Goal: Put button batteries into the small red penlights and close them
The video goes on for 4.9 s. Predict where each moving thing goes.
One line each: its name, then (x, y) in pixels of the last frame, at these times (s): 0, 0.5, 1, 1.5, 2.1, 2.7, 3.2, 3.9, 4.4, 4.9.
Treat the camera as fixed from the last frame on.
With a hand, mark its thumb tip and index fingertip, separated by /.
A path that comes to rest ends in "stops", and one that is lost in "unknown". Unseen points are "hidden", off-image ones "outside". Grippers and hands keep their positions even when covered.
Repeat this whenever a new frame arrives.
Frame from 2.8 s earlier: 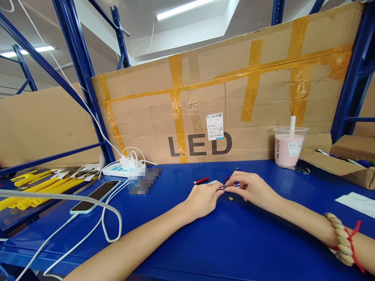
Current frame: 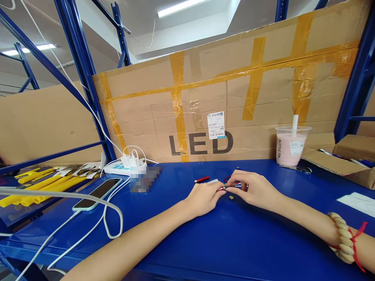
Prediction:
right hand: (228, 188)/(230, 189) (228, 188)/(230, 190) (225, 188)/(230, 193) (224, 191)/(232, 200) (222, 192)/(233, 204) (223, 187)/(226, 187) (226, 195)/(230, 197) (223, 189)/(227, 195) (226, 185)/(226, 184) (226, 184)/(228, 184)

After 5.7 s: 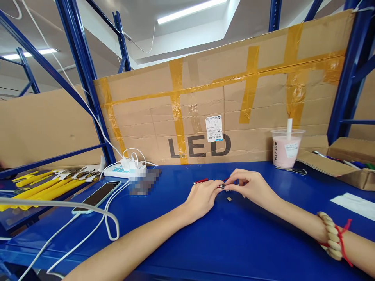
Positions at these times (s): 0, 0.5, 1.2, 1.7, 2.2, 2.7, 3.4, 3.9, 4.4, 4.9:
small red penlight body: (220, 187) (220, 186) (222, 187) (224, 191) (220, 192) (219, 190) (218, 187) (221, 193) (217, 188) (214, 182)
left hand: (220, 187)/(225, 186) (220, 187)/(225, 187) (222, 189)/(225, 189) (224, 193)/(227, 196) (221, 193)/(226, 193) (221, 190)/(226, 190) (219, 188)/(220, 191) (222, 194)/(219, 196) (221, 190)/(222, 188) (219, 184)/(218, 183)
right hand: (224, 186)/(226, 186) (223, 187)/(226, 188) (223, 186)/(227, 189) (225, 190)/(227, 192) (221, 192)/(227, 197) (222, 191)/(227, 197) (223, 187)/(224, 188) (224, 189)/(226, 192) (222, 185)/(225, 188) (234, 185)/(236, 187)

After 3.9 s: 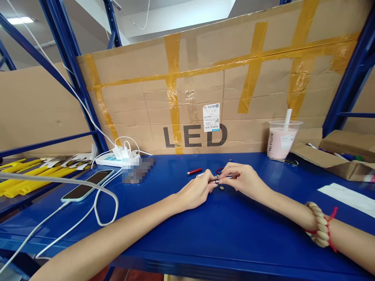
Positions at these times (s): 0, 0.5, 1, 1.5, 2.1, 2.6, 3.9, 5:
small red penlight body: (213, 182) (211, 177) (207, 172) (209, 175) (210, 180) (207, 173) stops
left hand: (215, 184)/(212, 185) (214, 179)/(215, 177) (212, 173)/(212, 173) (215, 176)/(214, 174) (217, 180)/(215, 173) (212, 172)/(209, 169) stops
right hand: (217, 178)/(219, 181) (215, 174)/(218, 177) (227, 175)/(229, 177) (218, 181)/(216, 180) (219, 179)/(219, 180) (221, 167)/(222, 169) (215, 183)/(208, 172) (221, 176)/(216, 176)

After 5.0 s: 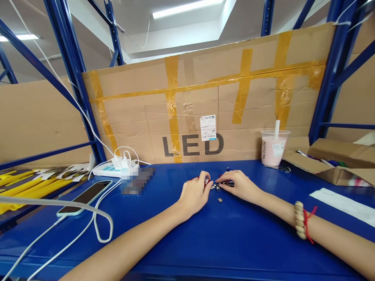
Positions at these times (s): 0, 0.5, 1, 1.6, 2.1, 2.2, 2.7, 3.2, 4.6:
left hand: (212, 181)/(210, 180) (212, 181)/(211, 180) (212, 181)/(212, 180) (212, 182)/(212, 179) (218, 187)/(214, 184) (217, 187)/(214, 184) (218, 190)/(214, 187) (218, 189)/(213, 188) (217, 186)/(214, 188)

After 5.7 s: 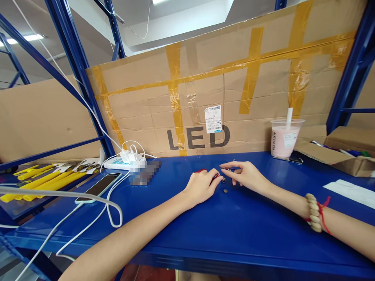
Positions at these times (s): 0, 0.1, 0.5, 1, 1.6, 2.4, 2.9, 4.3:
silver button battery: hidden hidden hidden (222, 169) (221, 167) (224, 172) (227, 179) hidden
left hand: (221, 177)/(218, 179) (222, 176)/(218, 178) (223, 177)/(220, 177) (224, 179)/(219, 182) (219, 174)/(217, 178) (219, 174)/(223, 175) (223, 183)/(228, 180) (220, 180)/(221, 180)
right hand: (221, 170)/(219, 168) (221, 171)/(219, 169) (223, 167)/(221, 166) (222, 168)/(221, 169) (221, 167)/(221, 168) (226, 173)/(227, 174) (228, 180)/(228, 185) (229, 174)/(228, 179)

